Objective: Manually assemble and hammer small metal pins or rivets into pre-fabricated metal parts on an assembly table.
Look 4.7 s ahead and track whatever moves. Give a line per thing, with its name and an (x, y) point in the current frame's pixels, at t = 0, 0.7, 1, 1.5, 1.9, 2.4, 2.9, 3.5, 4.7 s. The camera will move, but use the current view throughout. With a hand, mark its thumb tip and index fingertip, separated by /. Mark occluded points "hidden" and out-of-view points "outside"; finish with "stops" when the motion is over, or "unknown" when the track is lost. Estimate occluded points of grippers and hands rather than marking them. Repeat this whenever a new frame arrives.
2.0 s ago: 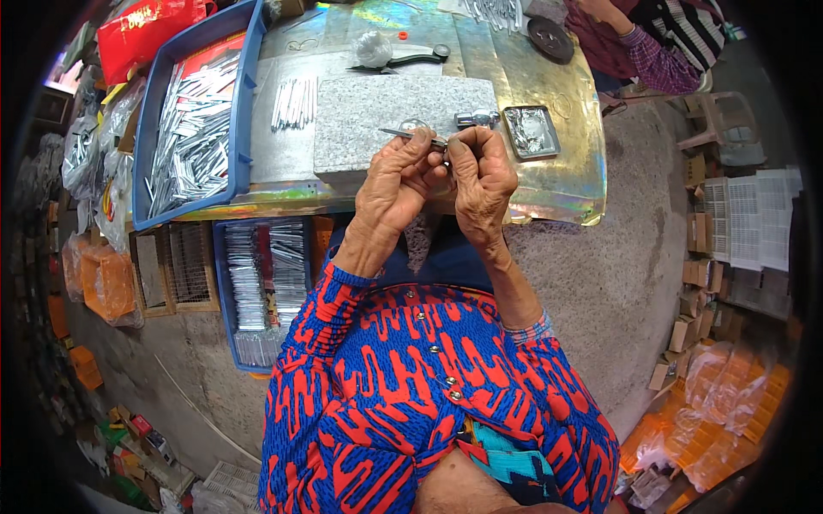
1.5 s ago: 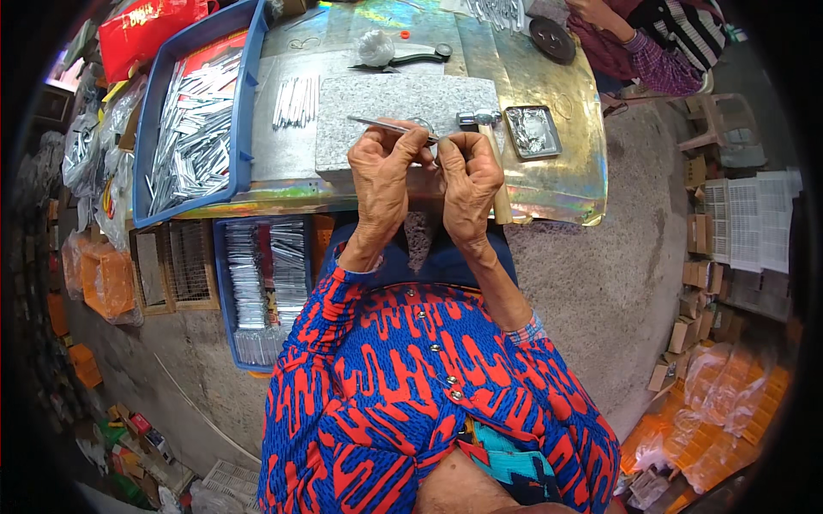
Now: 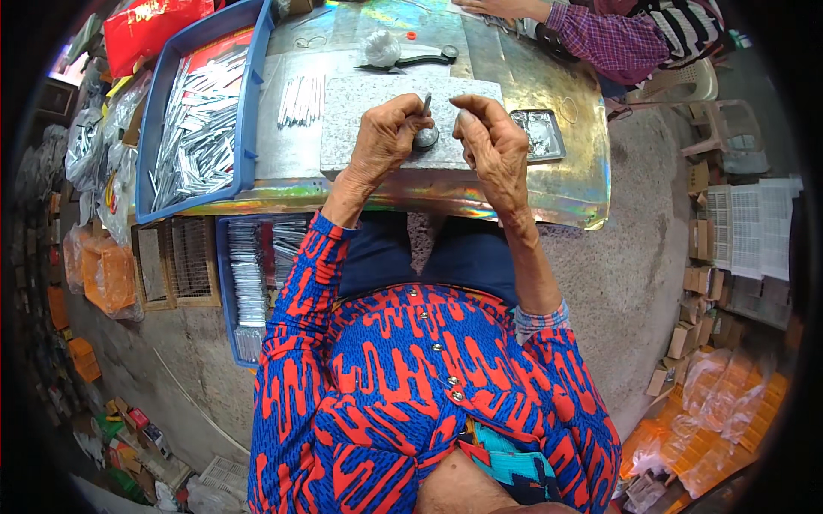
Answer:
ball-peen hammer with wooden handle: (494, 151) (494, 151) (494, 151) (490, 137) (480, 124) (493, 155) hidden hidden (495, 162)
slim silver metal strip: (426, 111) (430, 129) (427, 135) (429, 136) (430, 130) (422, 125) (426, 115) (466, 137) hidden
left hand: (428, 119)/(421, 118) (425, 122)/(421, 123) (428, 120)/(425, 121) (429, 121)/(428, 122) (428, 119)/(429, 120) (428, 117)/(427, 118) (430, 119)/(429, 126) (459, 171)/(454, 175) (229, 133)/(226, 134)
right hand: (463, 116)/(455, 104) (420, 157)/(430, 141) (473, 171)/(497, 152) (500, 169)/(499, 173) (494, 163)/(501, 155) (505, 172)/(497, 191) (454, 127)/(458, 104) (486, 110)/(460, 126) (537, 144)/(528, 138)

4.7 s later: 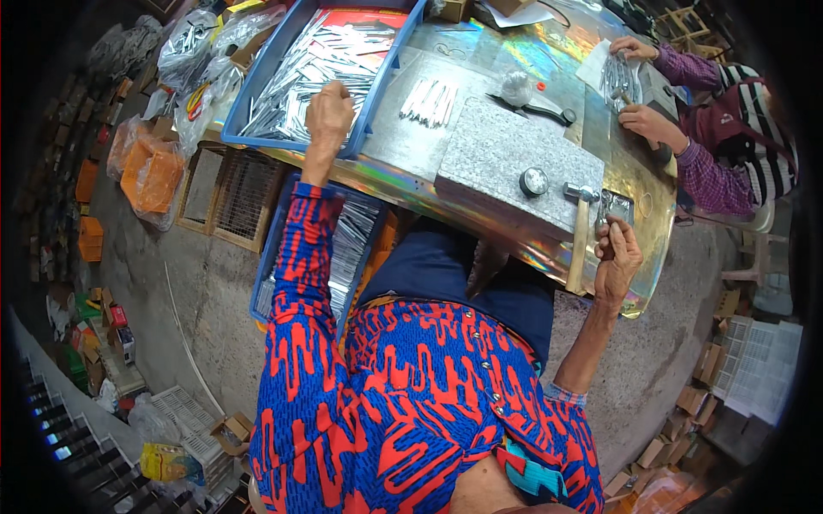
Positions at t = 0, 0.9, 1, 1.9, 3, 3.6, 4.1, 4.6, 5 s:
slim silver metal strip: hidden (320, 72) (335, 70) (524, 177) (536, 182) (519, 171) (523, 155) (532, 142) (535, 144)
left hand: (352, 99)/(348, 99) (328, 73)/(324, 68) (336, 71)/(336, 68) (521, 170)/(520, 165) (523, 173)/(525, 174) (527, 178)/(527, 171) (534, 164)/(532, 159) (538, 156)/(538, 158) (540, 157)/(538, 158)
right hand: (617, 226)/(611, 218) (625, 238)/(621, 233) (624, 230)/(622, 225) (616, 216)/(618, 218) (573, 201)/(571, 201) (556, 197)/(554, 201) (539, 201)/(535, 182) (567, 290)/(561, 279) (606, 317)/(596, 309)

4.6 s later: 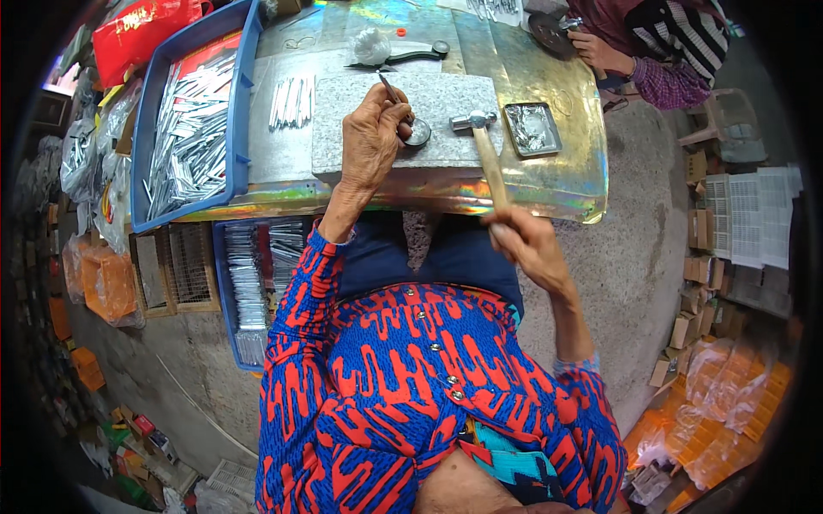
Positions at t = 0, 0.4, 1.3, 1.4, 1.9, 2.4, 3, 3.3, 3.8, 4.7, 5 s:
ball-peen hammer with wooden handle: (489, 158) (489, 158) (487, 155) (487, 155) (486, 154) (487, 140) (481, 119) (490, 145) (481, 160) stops
slim silver metal strip: (391, 94) (396, 94) (413, 110) (415, 121) (418, 129) (417, 132) (420, 129) (414, 127) (394, 112) (465, 172) (287, 111)
left hand: (404, 105)/(405, 107) (407, 105)/(406, 107) (414, 119)/(415, 115) (413, 121)/(414, 120) (415, 115)/(415, 118) (414, 117)/(415, 121) (414, 118)/(414, 120) (413, 114)/(416, 116) (399, 112)/(401, 119) (453, 213)/(449, 214) (289, 135)/(286, 135)
right hand: (498, 229)/(488, 219) (552, 242)/(538, 237) (421, 99)/(414, 112) (424, 116)/(421, 119) (493, 162)/(511, 149) (492, 166)/(487, 173) (495, 150)/(507, 148) (498, 157)/(496, 179) (465, 145)/(480, 147) (483, 145)/(457, 171) (527, 255)/(531, 251)

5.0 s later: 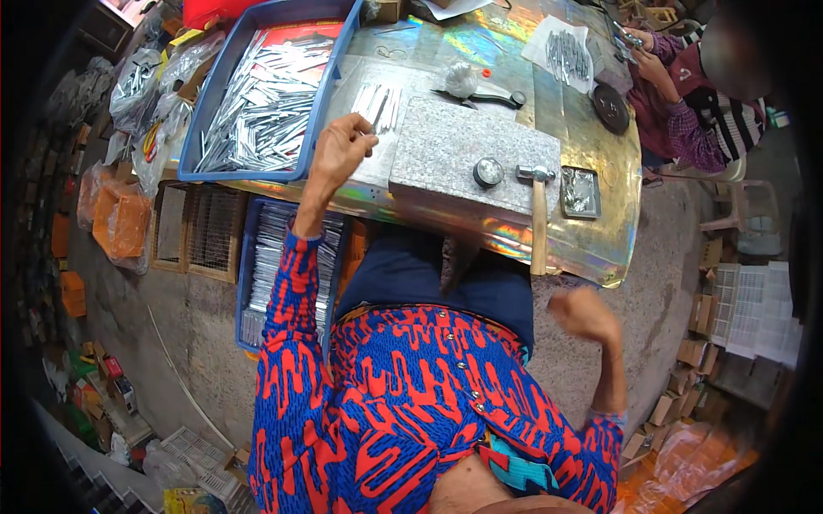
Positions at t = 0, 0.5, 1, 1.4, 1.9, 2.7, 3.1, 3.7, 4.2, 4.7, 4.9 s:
slim silver metal strip: hidden hidden hidden hidden hidden (345, 148) (423, 174) (476, 185) (489, 165) stops
left hand: (374, 138)/(370, 137) (365, 113)/(362, 109) (293, 117)/(294, 114) (288, 128)/(289, 127) (272, 129)/(268, 129) (340, 150)/(349, 143) (421, 177)/(427, 170) (480, 189)/(486, 185) (490, 166)/(497, 164) (482, 162)/(494, 156) (487, 167)/(499, 162)
right hand: (554, 304)/(557, 301) (538, 279)/(530, 275) (579, 317)/(569, 309) (576, 319)/(571, 315) (601, 218)/(596, 214) (595, 199)/(597, 198) (591, 197)/(594, 194) (594, 191)/(594, 196) (594, 190)/(592, 182) (528, 194)/(527, 183) (527, 197)/(528, 182)

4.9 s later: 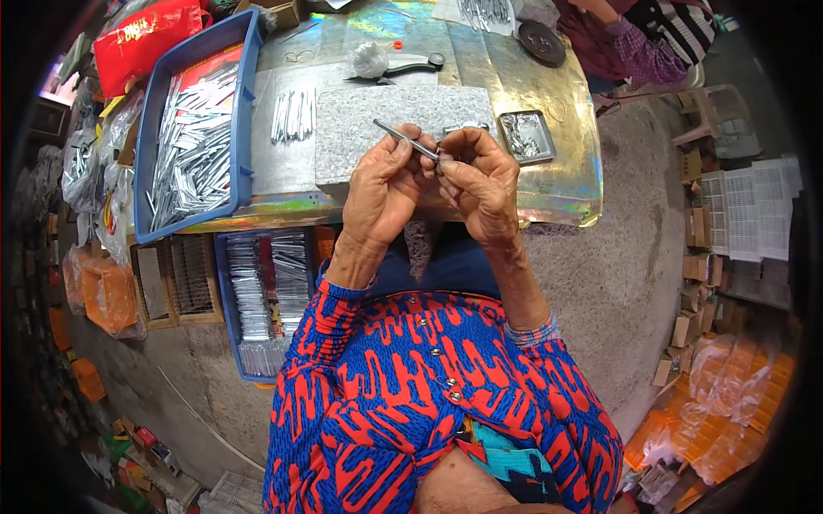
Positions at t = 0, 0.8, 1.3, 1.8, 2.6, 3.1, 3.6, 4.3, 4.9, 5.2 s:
ball-peen hammer with wooden handle: (467, 127) (467, 127) (467, 127) (467, 127) (467, 127) (467, 127) (467, 127) (467, 127) (479, 166) (481, 167)
slim silver metal strip: (406, 140) (393, 134) (395, 139) (371, 130) (394, 101) (400, 100) (416, 120) (424, 139) (419, 145) (418, 144)
left hand: (400, 141)/(413, 132) (401, 144)/(409, 137) (413, 147)/(414, 140) (397, 136)/(395, 134) (407, 114)/(409, 116) (411, 117)/(411, 118) (416, 129)/(413, 129) stops
right hand: (450, 159)/(447, 143) (440, 168)/(438, 145) (442, 166)/(444, 143) (431, 175)/(433, 148) (487, 168)/(488, 150) (485, 164)/(484, 150) (443, 110)/(430, 103) (423, 156)/(429, 144) (486, 172)/(499, 167) (485, 181)/(478, 192)

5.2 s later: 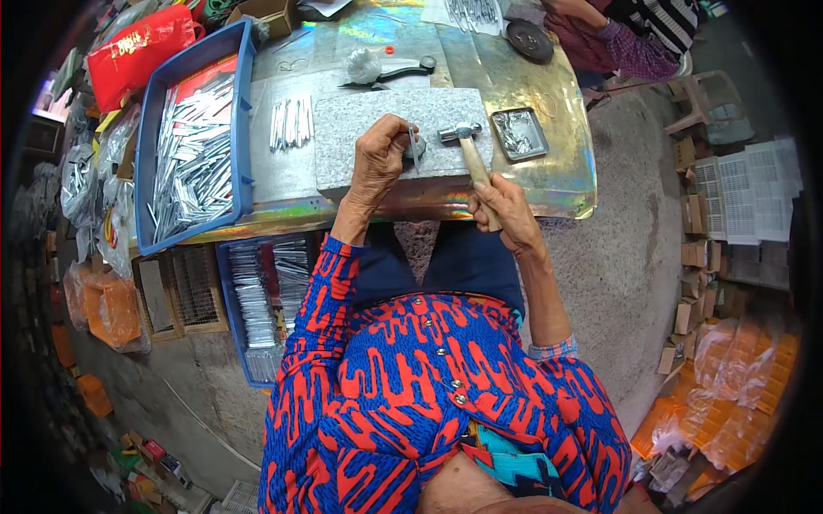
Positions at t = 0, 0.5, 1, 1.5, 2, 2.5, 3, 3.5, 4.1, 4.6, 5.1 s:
ball-peen hammer with wooden handle: (476, 166) (535, 121) (493, 139) (481, 160) stops
slim silver metal strip: (414, 146) (413, 149) (418, 149) (398, 127) (420, 121) (437, 137) (306, 107) hidden hidden hidden hidden
left hand: (409, 130)/(411, 133) (406, 131)/(410, 133) (409, 134)/(412, 134) (400, 123)/(403, 122) (414, 136)/(415, 147) (432, 155)/(434, 166) (316, 132)/(315, 136) (278, 132)/(277, 132) (242, 149)/(241, 143) (214, 183)/(213, 179) (221, 174)/(223, 169)
right hand: (480, 179)/(474, 190) (521, 164)/(531, 134) (495, 164)/(505, 155) (488, 174)/(492, 159) (427, 128)/(416, 113) (455, 103)/(435, 118) (496, 121)/(480, 118) (544, 153)/(538, 148) (535, 142)/(535, 138) (524, 136)/(527, 131) (536, 133)/(539, 134)

